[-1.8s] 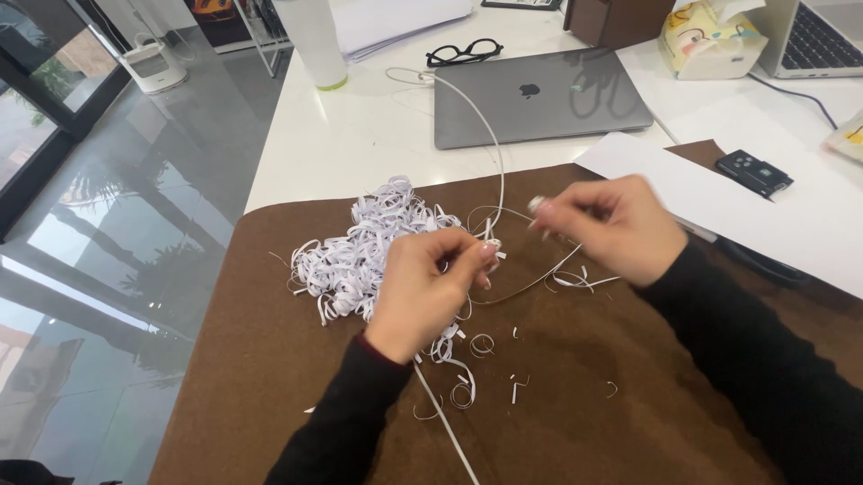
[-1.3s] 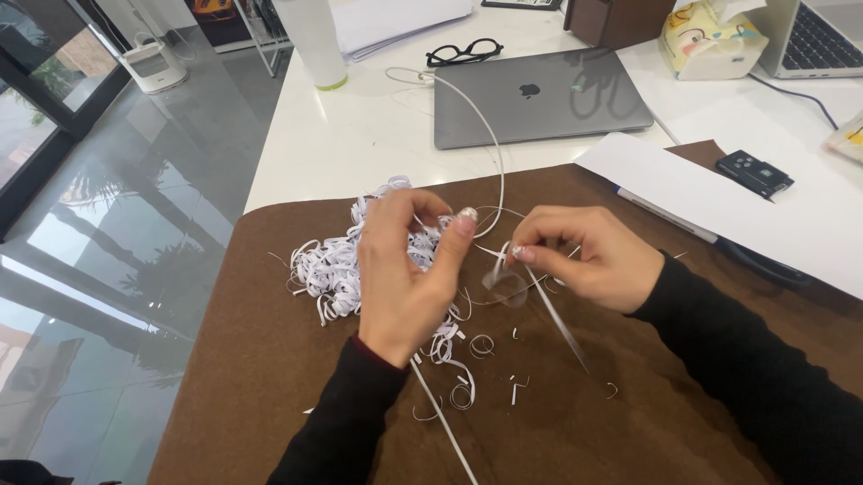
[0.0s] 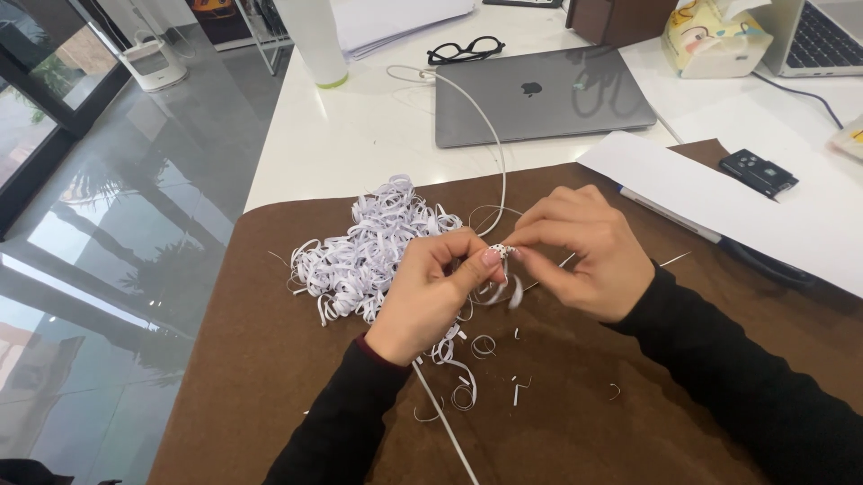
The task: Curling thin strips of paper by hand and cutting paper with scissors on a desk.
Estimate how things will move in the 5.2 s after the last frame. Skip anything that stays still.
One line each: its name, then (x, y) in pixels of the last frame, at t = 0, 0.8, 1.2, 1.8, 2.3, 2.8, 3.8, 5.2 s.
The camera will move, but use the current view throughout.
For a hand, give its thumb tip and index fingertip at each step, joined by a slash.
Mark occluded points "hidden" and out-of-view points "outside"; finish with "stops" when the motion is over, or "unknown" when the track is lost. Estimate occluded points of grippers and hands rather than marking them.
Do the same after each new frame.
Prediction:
thin white paper strip: (531, 286) (531, 286) (535, 281) (508, 247) (502, 244) (503, 263) stops
left hand: (500, 252)/(497, 282) (479, 244)/(483, 275) (380, 224)/(331, 192) (509, 252)/(518, 281) (483, 246)/(498, 270) (495, 250)/(512, 281) stops
right hand: (512, 250)/(509, 254) (559, 211)/(552, 213) (535, 311)/(533, 282) (532, 242)/(519, 238) (524, 249)/(516, 218) (506, 259)/(497, 269) (512, 259)/(502, 263) (531, 234)/(515, 213)

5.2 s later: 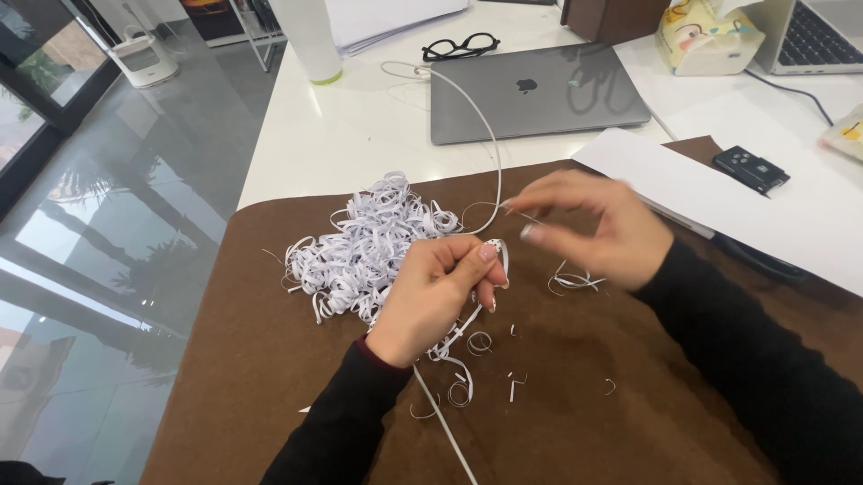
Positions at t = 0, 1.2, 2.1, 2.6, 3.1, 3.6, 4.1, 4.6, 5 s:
thin white paper strip: (500, 256) (493, 248) (495, 248) (499, 237) (516, 226) (499, 262) (498, 256) (500, 263) (487, 252)
right hand: (526, 231)/(510, 210) (503, 258)/(490, 241) (513, 248)/(498, 221) (515, 237)/(509, 219) (558, 210)/(554, 207) (502, 249)/(506, 255) (499, 252)/(499, 253) (494, 253)/(501, 257) (564, 209)/(552, 184)

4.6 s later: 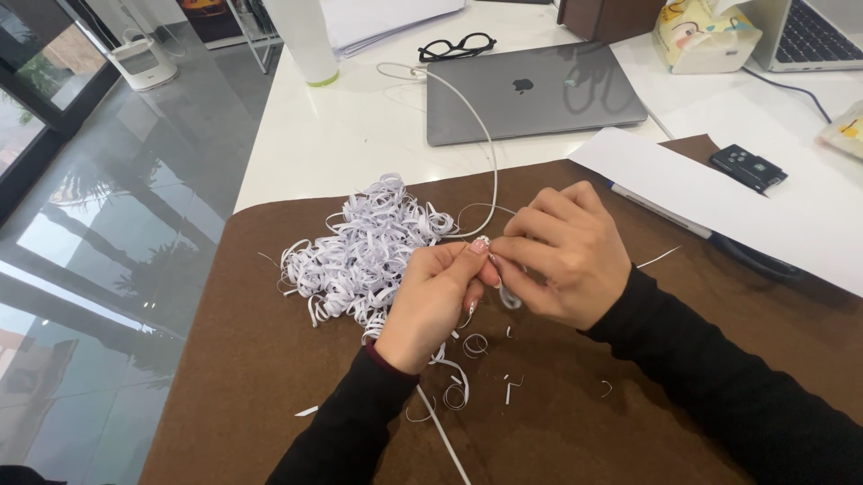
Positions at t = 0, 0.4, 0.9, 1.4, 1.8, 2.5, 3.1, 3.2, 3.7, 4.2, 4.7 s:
thin white paper strip: (496, 264) (483, 253) (497, 245) (497, 230) (500, 249) (498, 288) (494, 285) (501, 283) (474, 267) (489, 245) hidden
thin white paper strip: (495, 206) (495, 206) (495, 206) (495, 206) (495, 206) (495, 206) (495, 206) (495, 206) (495, 206) (495, 206) (547, 231)
left hand: (483, 242)/(499, 279) (474, 242)/(491, 279) (477, 239)/(494, 278) (468, 237)/(485, 279) (507, 264)/(516, 292) (498, 261)/(507, 291) (494, 248)/(511, 269) (496, 246)/(513, 269) (468, 233)/(483, 257) (474, 236)/(487, 263) (398, 212)/(387, 262)
right hand: (490, 254)/(497, 257) (560, 209)/(548, 184) (509, 243)/(504, 233) (573, 206)/(562, 179) (504, 249)/(498, 260) (519, 273)/(530, 291) (506, 259)/(500, 255) (506, 253)/(502, 260) (575, 199)/(566, 189) (535, 224)/(529, 223) (563, 247)/(568, 236)

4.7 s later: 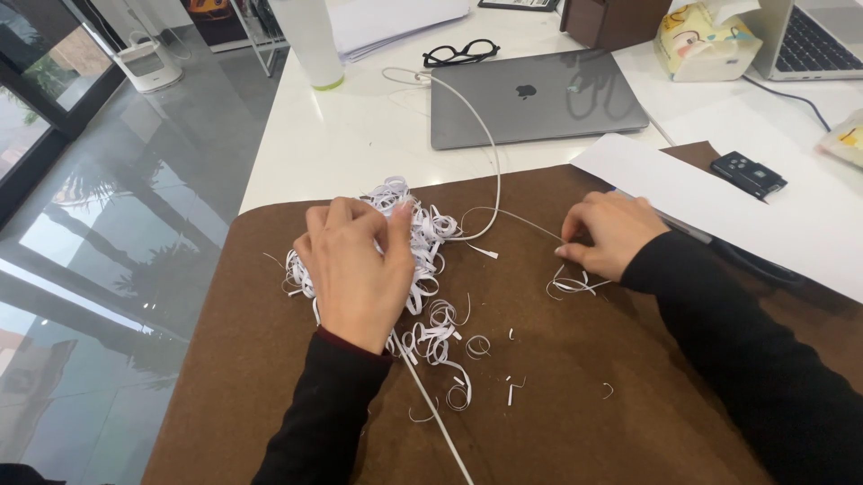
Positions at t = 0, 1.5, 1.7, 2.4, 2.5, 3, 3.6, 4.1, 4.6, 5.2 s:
thin white paper strip: (550, 234) (479, 297) (476, 296) (480, 287) (483, 289) (482, 282) (482, 260) (491, 258) (505, 242) (485, 268)
left hand: (404, 214)/(393, 263) (502, 263)/(506, 294) (501, 260)/(506, 291) (501, 261)/(506, 292) (505, 261)/(508, 293) (499, 256)/(508, 288) (480, 249)/(492, 277) (485, 253)/(498, 284) (482, 253)/(497, 283) (492, 256)/(506, 286)
right hand: (566, 251)/(571, 240) (573, 188)/(561, 174) (510, 258)/(497, 252) (513, 264)/(495, 253) (512, 252)/(506, 252) (504, 254)/(500, 254) (571, 218)/(544, 178) (520, 245)/(512, 228) (550, 222)/(546, 221) (498, 267)/(492, 257)

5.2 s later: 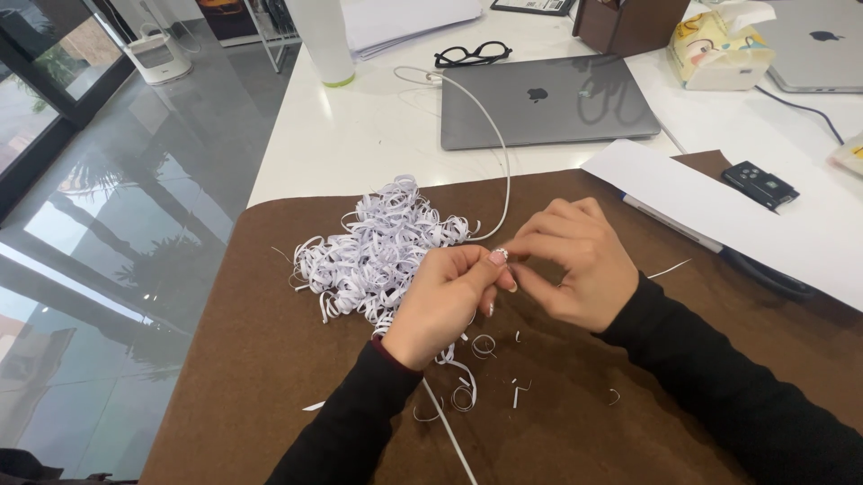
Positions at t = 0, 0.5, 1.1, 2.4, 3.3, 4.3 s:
thin white paper strip: (508, 263) (508, 266) (516, 264) (536, 242) (537, 287) (514, 269)
left hand: (500, 256)/(513, 287) (498, 248)/(531, 277) (508, 248)/(519, 277) (533, 273)/(539, 294) (528, 279)/(523, 299) (504, 260)/(518, 287)
right hand: (506, 267)/(500, 258) (521, 261)/(508, 252) (515, 256)/(510, 257) (553, 215)/(536, 217) (534, 291)/(533, 296) (519, 262)/(516, 265)

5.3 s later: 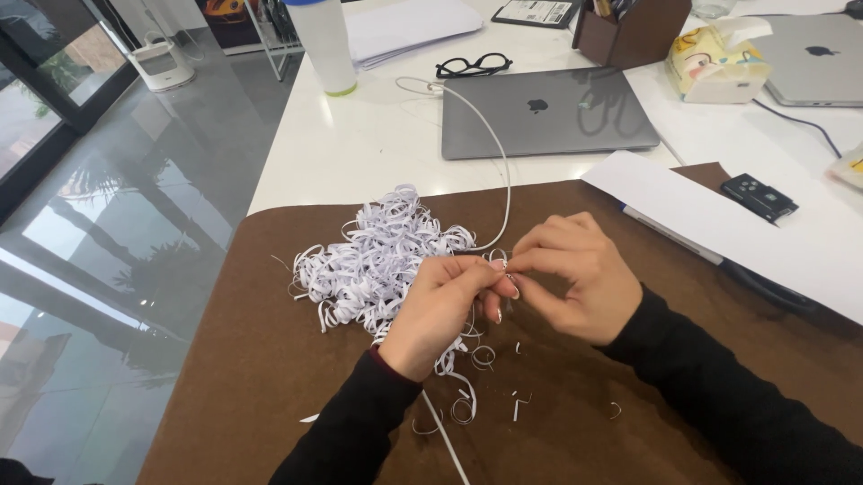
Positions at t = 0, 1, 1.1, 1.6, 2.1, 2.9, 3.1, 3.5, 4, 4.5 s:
thin white paper strip: (510, 276) (514, 270) (518, 269) (514, 258) (520, 271) (511, 258) (513, 268) (514, 277) (499, 269) (480, 327)
left hand: (503, 266)/(518, 293) (506, 267)/(521, 293) (505, 270)/(517, 295) (498, 261)/(512, 285) (485, 249)/(512, 273) (495, 258)/(504, 278) (501, 262)/(509, 284) (513, 268)/(515, 298) (501, 265)/(502, 293) (461, 256)/(453, 277)
right hand: (511, 276)/(507, 284) (519, 264)/(516, 269) (522, 262)/(518, 270) (554, 228)/(542, 215) (524, 259)/(516, 264) (557, 242)/(537, 202) (519, 267)/(516, 257) (514, 269)/(516, 278) (581, 213)/(575, 220) (521, 286)/(523, 278)

